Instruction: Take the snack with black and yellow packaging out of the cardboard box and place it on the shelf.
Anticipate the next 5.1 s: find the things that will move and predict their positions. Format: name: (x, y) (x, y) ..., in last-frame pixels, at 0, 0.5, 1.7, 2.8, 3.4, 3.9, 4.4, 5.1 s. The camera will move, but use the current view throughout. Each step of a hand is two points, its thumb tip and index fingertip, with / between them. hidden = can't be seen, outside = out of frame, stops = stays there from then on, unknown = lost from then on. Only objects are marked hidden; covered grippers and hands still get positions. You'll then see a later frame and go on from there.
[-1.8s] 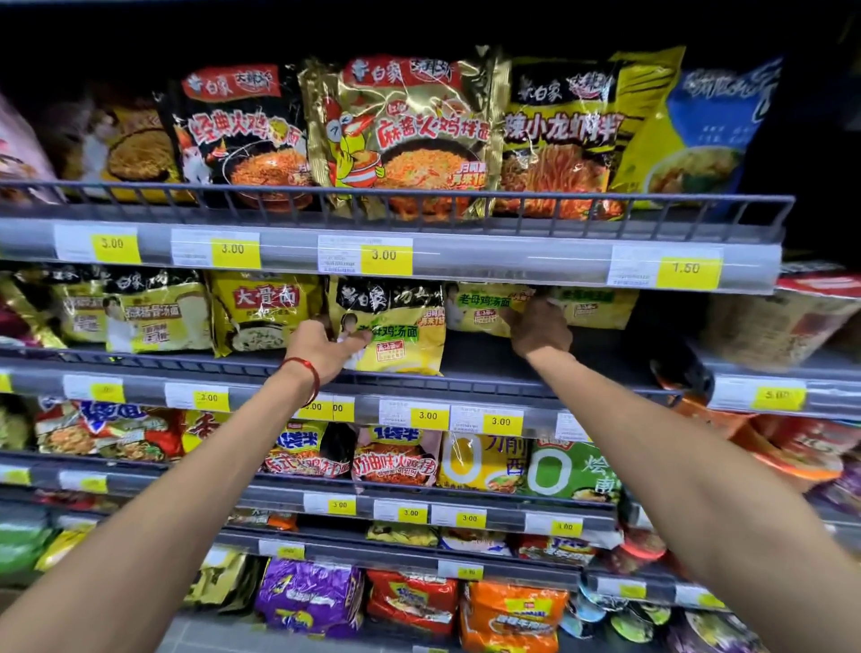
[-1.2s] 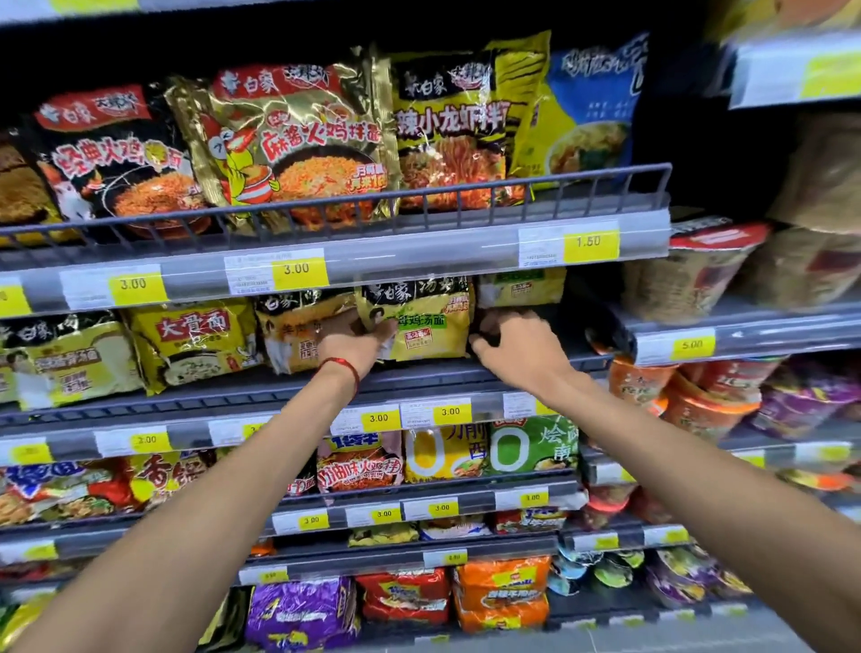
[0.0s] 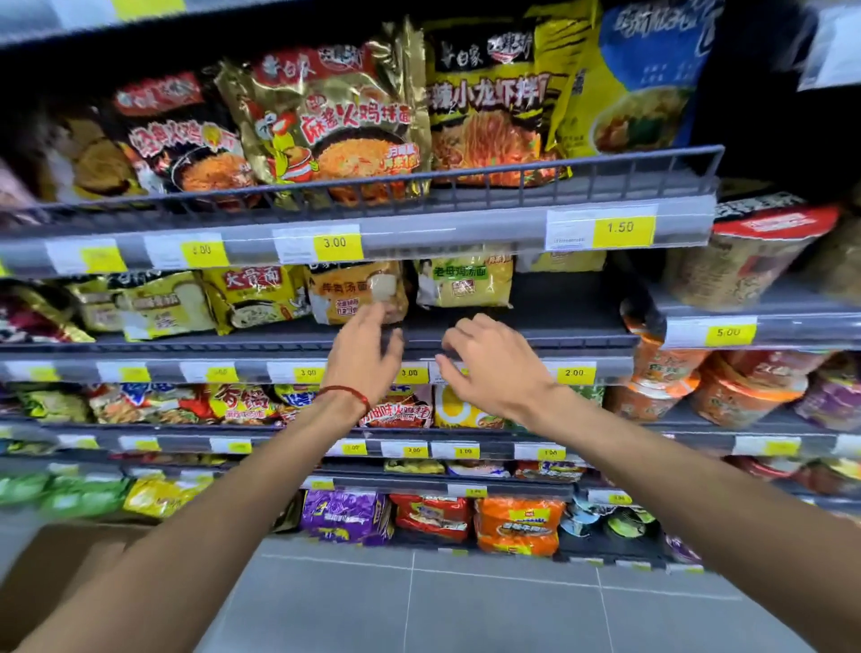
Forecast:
black and yellow noodle packet: hidden (111, 623) (111, 623) (111, 623) (111, 623) (115, 621) (108, 622) (69, 618)
left hand: (395, 331)/(390, 320) (187, 517)/(181, 515) outside outside (32, 641)/(42, 637) (106, 637)/(113, 628) (104, 634)/(117, 628) (65, 634)/(63, 628)
right hand: (442, 355)/(455, 351) (229, 520)/(253, 502) outside outside (47, 642)/(55, 638) (84, 647)/(100, 637) (88, 644)/(106, 632) (110, 642)/(143, 632)

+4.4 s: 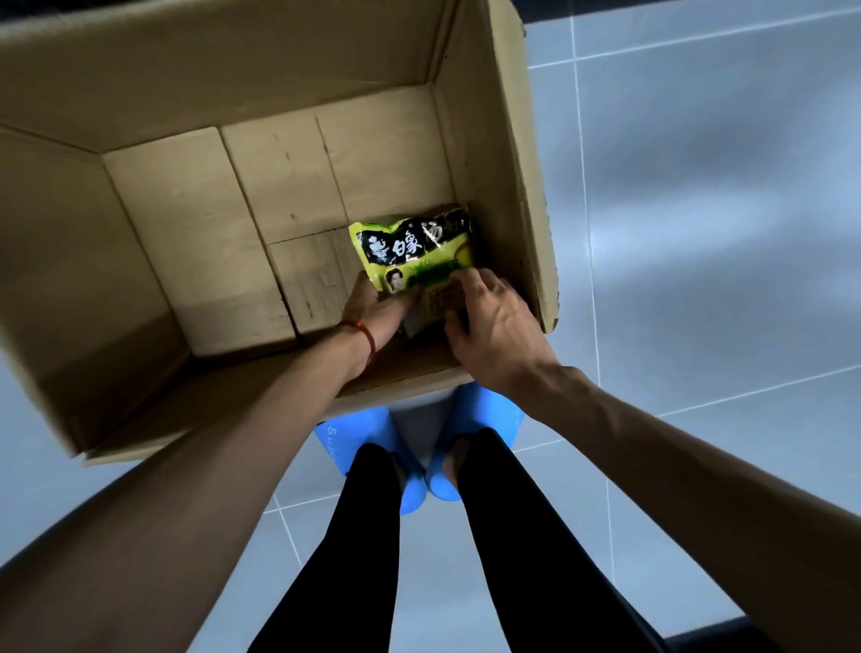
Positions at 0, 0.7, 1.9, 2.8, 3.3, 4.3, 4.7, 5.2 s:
black and yellow noodle packet: (414, 264) (290, 291) hidden hidden hidden hidden hidden hidden
left hand: (426, 284)/(402, 270) (298, 316)/(269, 310) outside unknown
right hand: (453, 309)/(455, 278) (411, 293)/(451, 259) unknown

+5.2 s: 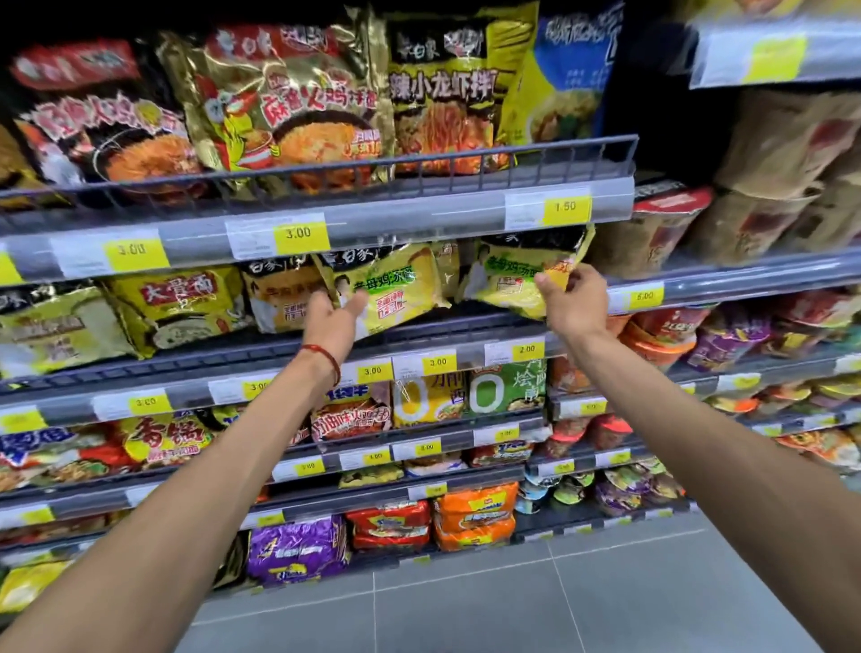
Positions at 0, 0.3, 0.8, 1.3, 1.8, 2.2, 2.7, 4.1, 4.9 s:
black and yellow noodle packet: (383, 284) (395, 285) (401, 281) (422, 282) (502, 266) (508, 265) (500, 262) stops
black and yellow noodle packet: (522, 273) (510, 266) (497, 258) (509, 254) hidden hidden hidden hidden hidden
left hand: (363, 290)/(337, 295) (377, 286)/(361, 297) (384, 277)/(356, 282) (418, 288)/(400, 290) (499, 266)/(469, 264) (494, 269)/(475, 268) (487, 284)/(475, 259) (484, 288)/(469, 265) (491, 282)/(486, 244)
right hand: (540, 272)/(551, 279) (540, 274)/(546, 259) (530, 244)/(541, 237) (522, 272)/(528, 270) (539, 308)/(538, 288) (543, 301)/(549, 293) (522, 287)/(541, 256) (535, 284)/(534, 269) (548, 289)/(533, 247)

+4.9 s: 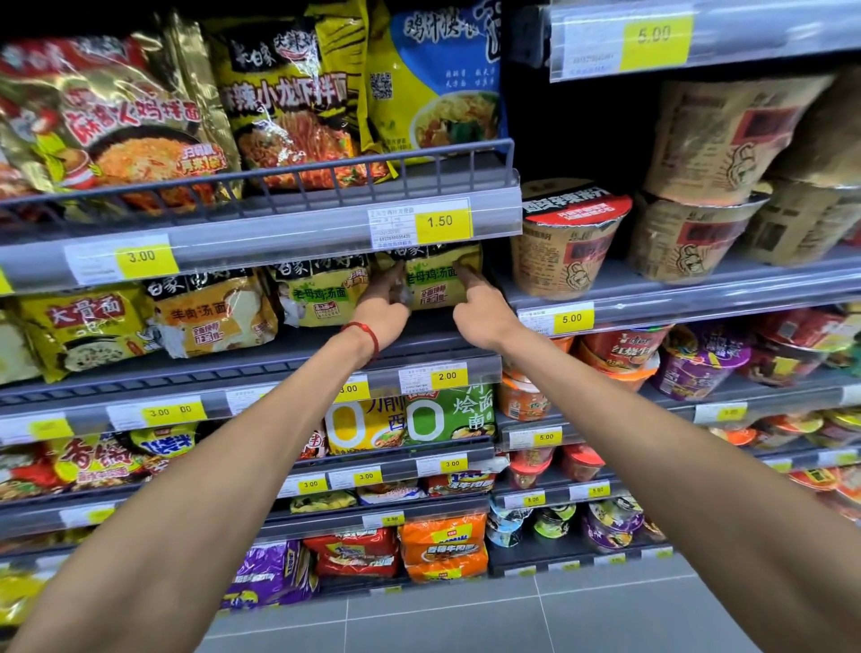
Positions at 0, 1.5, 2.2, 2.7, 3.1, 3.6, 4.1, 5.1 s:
black and yellow noodle packet: (320, 291) (336, 285) (341, 287) (333, 290) stops
orange, white and black noodle packet: (213, 312) (213, 312) (213, 312) (213, 312) (213, 312) (231, 312) (235, 309) (217, 313)
left hand: (406, 302)/(404, 262) (314, 295)/(303, 293) (316, 293)/(297, 282) (299, 300)/(294, 296) (172, 351)/(152, 348) (206, 331)/(176, 303) (202, 318)/(180, 297) (177, 323)/(166, 312)
right hand: (464, 310)/(456, 264) (362, 300)/(388, 256) (371, 306)/(383, 286) (364, 322)/(367, 321) (269, 337)/(274, 340) (232, 329)/(273, 280) (250, 320)/(274, 282) (254, 327)/(269, 321)

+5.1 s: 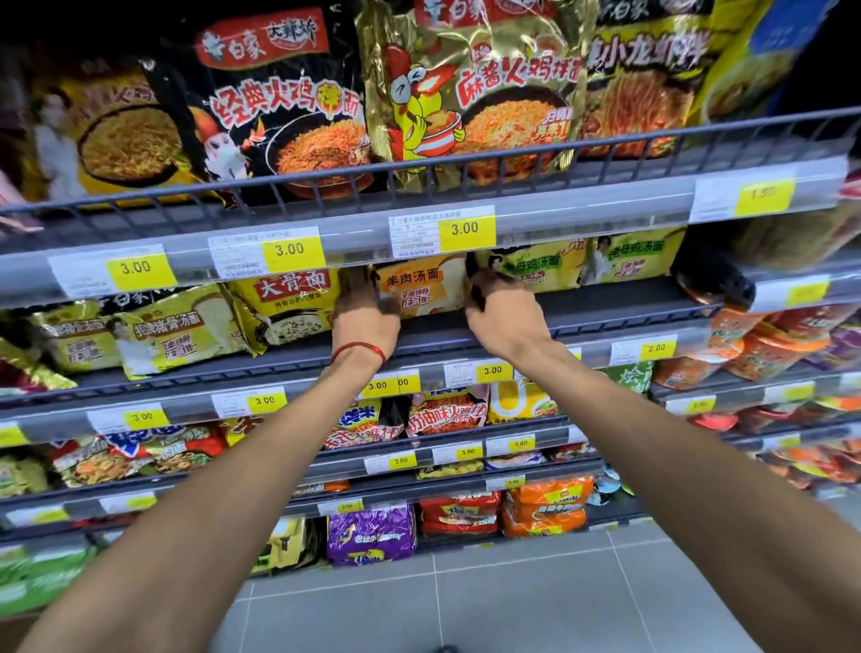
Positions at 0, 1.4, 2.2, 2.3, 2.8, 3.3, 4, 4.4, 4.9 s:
left hand: (392, 296)/(374, 285) (444, 269)/(362, 259) (529, 289)/(511, 265) (522, 291)/(503, 256) (567, 284)/(562, 267) (615, 285)/(607, 235) (613, 287)/(605, 263) (622, 292)/(604, 242) (605, 302)/(598, 277)
right hand: (471, 300)/(476, 294) (498, 265)/(556, 252) (540, 274)/(560, 262) (556, 287)/(557, 279) (640, 283)/(645, 291) (629, 281)/(653, 239) (657, 285)/(658, 238) (667, 288)/(657, 246) (671, 298)/(654, 284)

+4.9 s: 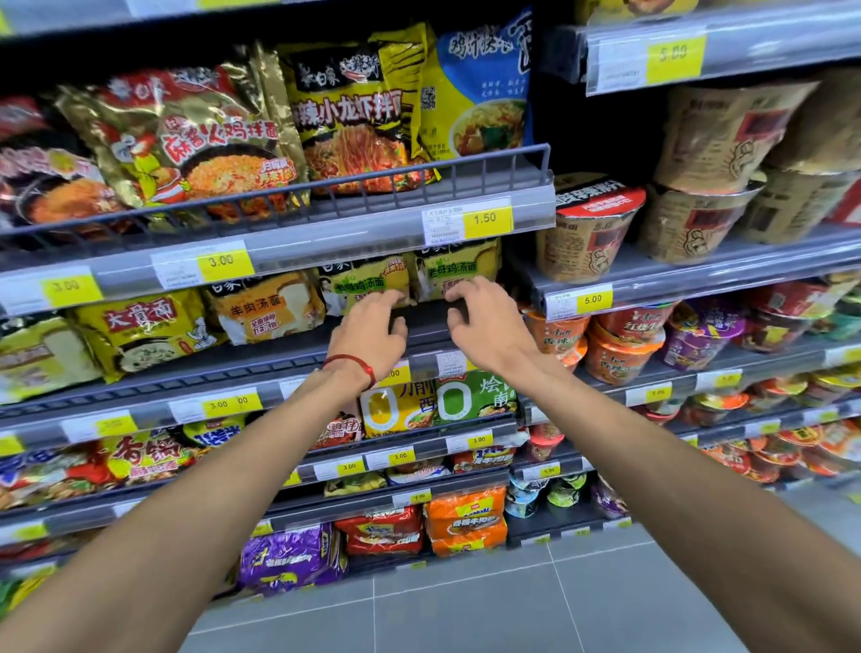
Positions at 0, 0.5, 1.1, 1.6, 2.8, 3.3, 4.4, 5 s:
left hand: (401, 317)/(402, 295) (113, 349)/(129, 339) outside outside outside outside outside outside
right hand: (455, 310)/(450, 299) (174, 353)/(221, 346) outside outside outside outside outside outside

